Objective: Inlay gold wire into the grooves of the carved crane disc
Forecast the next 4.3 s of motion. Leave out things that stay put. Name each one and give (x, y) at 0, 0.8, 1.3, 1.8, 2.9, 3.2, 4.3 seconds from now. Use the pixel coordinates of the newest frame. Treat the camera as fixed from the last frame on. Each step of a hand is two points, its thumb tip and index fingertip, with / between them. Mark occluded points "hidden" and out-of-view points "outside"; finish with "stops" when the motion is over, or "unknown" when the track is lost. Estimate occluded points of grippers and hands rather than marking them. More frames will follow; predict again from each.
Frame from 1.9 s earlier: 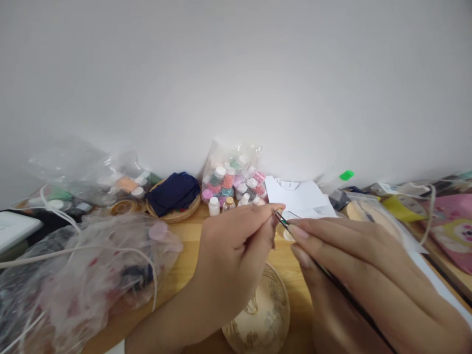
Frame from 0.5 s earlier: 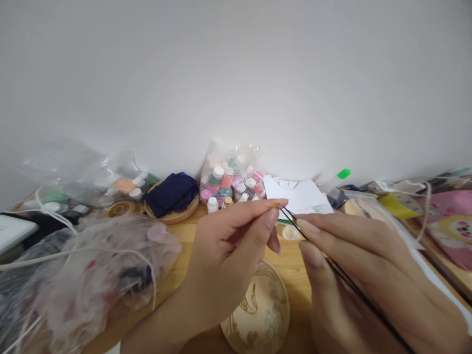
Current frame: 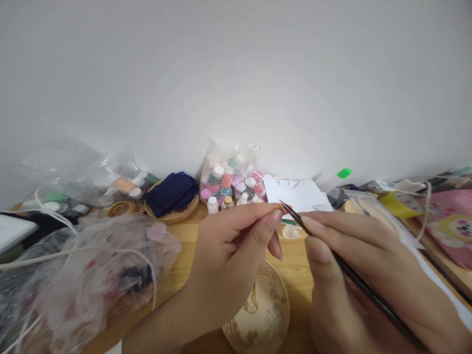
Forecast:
black tweezers: (348, 263) (349, 239) (330, 221) (330, 219) (378, 249) (342, 231) (339, 227)
thin gold wire: (283, 206) (295, 216) (306, 228) (310, 228) (267, 193) (288, 208) (301, 222)
left hand: (281, 211)/(288, 254) (285, 219)/(288, 228) (299, 234)/(295, 240) (295, 229)/(305, 242) (268, 203)/(274, 219) (275, 216)/(287, 228) (278, 234)/(306, 235)

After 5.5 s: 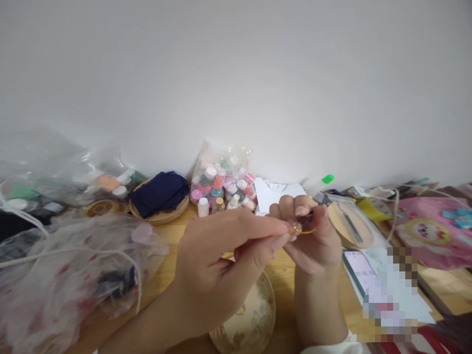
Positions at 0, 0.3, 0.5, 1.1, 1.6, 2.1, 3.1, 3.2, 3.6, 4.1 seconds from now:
black tweezers: (307, 218) (305, 217) (304, 217) (303, 219) (298, 225) (290, 228) (301, 212) (304, 213) (302, 217) (304, 221)
thin gold wire: (296, 228) (297, 227) (296, 227) (297, 229) (291, 235) (286, 236) (289, 223) stops
left hand: (281, 233)/(293, 246) (280, 230)/(293, 241) (279, 230)/(296, 243) (278, 232)/(292, 245) (277, 228)/(282, 238) (273, 230)/(290, 249) (273, 227)/(288, 240) (273, 228)/(288, 241) (273, 227)/(288, 238) (279, 229)/(287, 241)
right hand: (320, 206)/(299, 226) (315, 201)/(299, 230) (314, 204)/(301, 219) (318, 202)/(305, 217) (300, 204)/(301, 229) (291, 204)/(296, 229) (311, 196)/(305, 219) (315, 197)/(310, 220) (312, 199)/(310, 230) (321, 204)/(303, 217)

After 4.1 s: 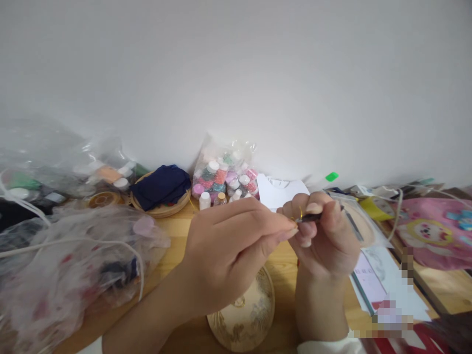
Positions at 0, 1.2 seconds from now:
black tweezers: (314, 217) (344, 213)
right hand: (334, 201)/(313, 213) (383, 206)/(331, 196)

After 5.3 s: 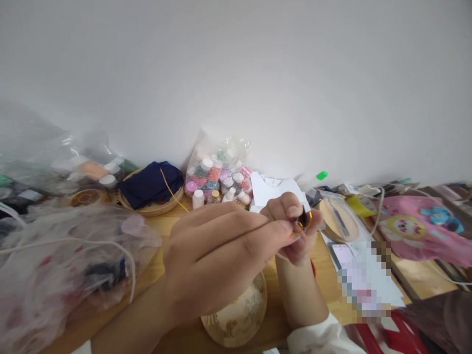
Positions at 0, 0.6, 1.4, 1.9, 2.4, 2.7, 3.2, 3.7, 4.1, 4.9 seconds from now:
black tweezers: (302, 217) (337, 227) (350, 243) (357, 330) outside outside (293, 328) (285, 322) stops
thin gold wire: (299, 225) (295, 219) (284, 222) (303, 264) outside (283, 340) (277, 303) (269, 299) stops
left hand: (282, 232)/(297, 238) (272, 223)/(300, 227) (274, 219)/(301, 229) (327, 259)/(299, 241) (280, 326)/(266, 313) (246, 304)/(246, 299) (242, 292)/(248, 273) (242, 291)/(246, 268) stops
right hand: (317, 213)/(265, 218) (327, 232)/(315, 214) (315, 239)/(310, 216) (315, 281)/(307, 273) outside (291, 350)/(282, 345) (280, 305)/(278, 305) (270, 302)/(272, 301) stops

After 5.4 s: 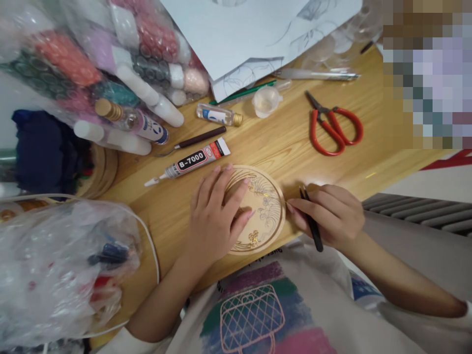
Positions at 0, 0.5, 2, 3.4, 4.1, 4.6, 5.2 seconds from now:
black tweezers: (312, 219) (311, 220) (310, 223) (311, 222) (313, 217) (305, 213) (278, 201)
thin gold wire: (285, 202) (285, 201) (283, 203) (284, 204) (287, 199) (280, 196) (255, 190)
right hand: (287, 205)/(291, 206) (287, 206)/(289, 205) (286, 209)/(288, 207) (287, 208)/(288, 206) (288, 202)/(290, 203) (281, 200)/(284, 196) (260, 192)/(258, 189)

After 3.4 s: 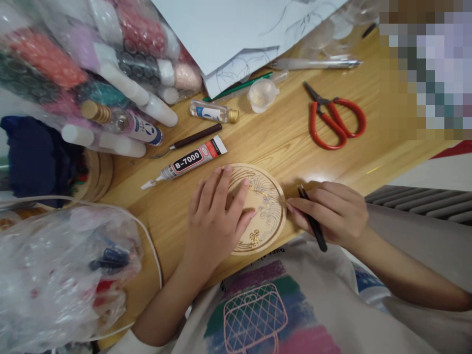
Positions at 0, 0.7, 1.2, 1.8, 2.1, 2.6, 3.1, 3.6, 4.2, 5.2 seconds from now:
black tweezers: (313, 220) (315, 215) (307, 210) (278, 200) (278, 199) (279, 196) (279, 193) (280, 192) (279, 193) (278, 195)
thin gold wire: (285, 202) (287, 197) (280, 194) (255, 188) (253, 187) (252, 185) stops
right hand: (287, 206)/(289, 204) (289, 200)/(291, 201) (282, 198)/(285, 194) (259, 190)/(258, 187) (257, 189)/(254, 186) (258, 187)/(253, 185) (257, 186)/(254, 186) (257, 187)/(254, 187) (253, 186)/(252, 188) (255, 187)/(250, 184)

